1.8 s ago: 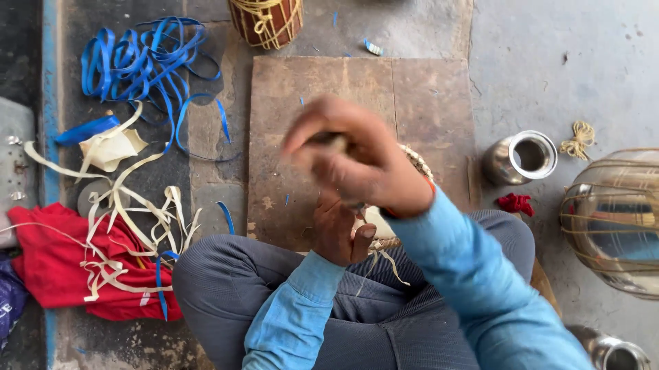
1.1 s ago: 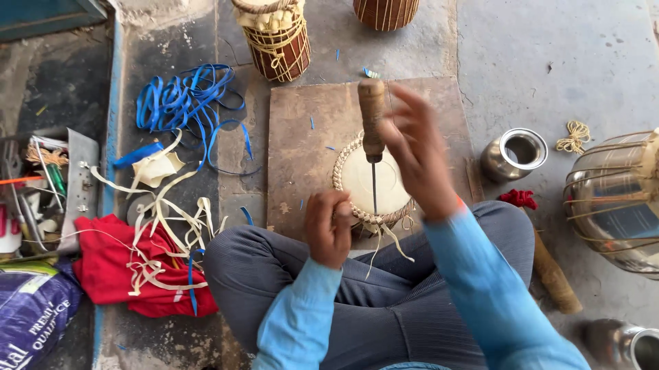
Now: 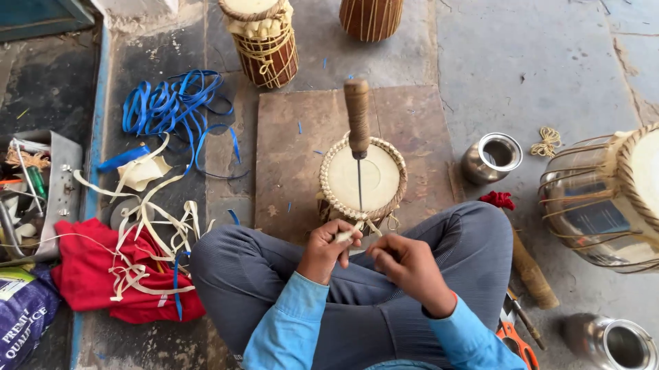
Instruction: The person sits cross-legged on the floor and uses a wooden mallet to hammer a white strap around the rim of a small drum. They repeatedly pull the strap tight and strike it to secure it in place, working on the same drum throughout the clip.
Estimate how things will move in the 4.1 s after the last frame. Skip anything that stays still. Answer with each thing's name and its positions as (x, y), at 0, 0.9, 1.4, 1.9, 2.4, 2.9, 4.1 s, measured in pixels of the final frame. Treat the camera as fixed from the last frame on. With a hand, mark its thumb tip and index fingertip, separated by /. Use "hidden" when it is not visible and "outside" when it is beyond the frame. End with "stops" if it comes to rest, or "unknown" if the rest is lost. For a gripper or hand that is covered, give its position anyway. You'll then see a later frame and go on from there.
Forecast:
white rawhide lacing strap: (360, 228) (363, 238) (362, 241) (371, 233) (373, 223) (368, 227) (373, 223)
left hand: (349, 236)/(356, 232) (360, 236)/(363, 235) (361, 238)/(358, 240) (361, 237)/(366, 233) (349, 225)/(350, 224) (351, 222)/(351, 221) (361, 219)/(350, 218)
right hand: (375, 254)/(371, 255) (369, 254)/(367, 248) (363, 268)/(353, 274) (371, 252)/(369, 248) (388, 232)/(389, 233) (378, 242)/(381, 243) (419, 188)/(420, 175)

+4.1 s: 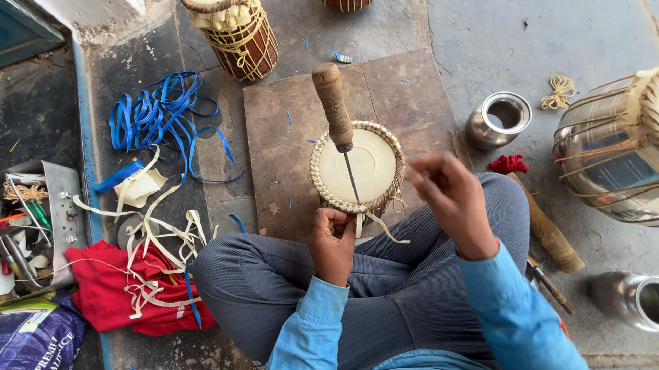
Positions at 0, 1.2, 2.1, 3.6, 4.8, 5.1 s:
wooden-handled metal awl: (339, 124) (414, 263) (411, 274) (416, 281) (466, 168) (483, 129)
white rawhide lacing strap: (370, 220) (383, 220) (379, 208) (388, 243) stops
left hand: (357, 217)/(345, 217) (359, 224)/(376, 207) (369, 220)/(359, 207) (377, 216)/(362, 203) (371, 191)/(364, 194) (372, 193)/(366, 194)
right hand: (411, 179)/(411, 164) (411, 278)/(385, 269) (375, 190)/(378, 185) (420, 257)/(414, 255) (588, 97)/(603, 86) (523, 85)/(511, 87)

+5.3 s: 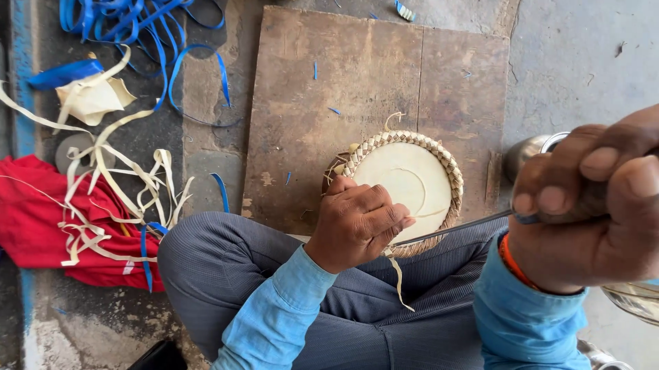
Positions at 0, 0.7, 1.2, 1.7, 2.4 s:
wooden-handled metal awl: (556, 208) (478, 198) (416, 191) (497, 205) hidden
small drum with cream head and braided rim: (399, 192) (389, 181) (391, 196) (411, 200) (394, 235)
left hand: (413, 222)/(405, 218) (407, 209)/(397, 213) (404, 210)/(395, 211) (409, 200)/(397, 196) (435, 217)/(428, 215)
right hand: (647, 170)/(594, 172) (440, 97)/(420, 121) (397, 62)/(372, 73) (609, 135)/(541, 131) (463, 165)/(429, 156)

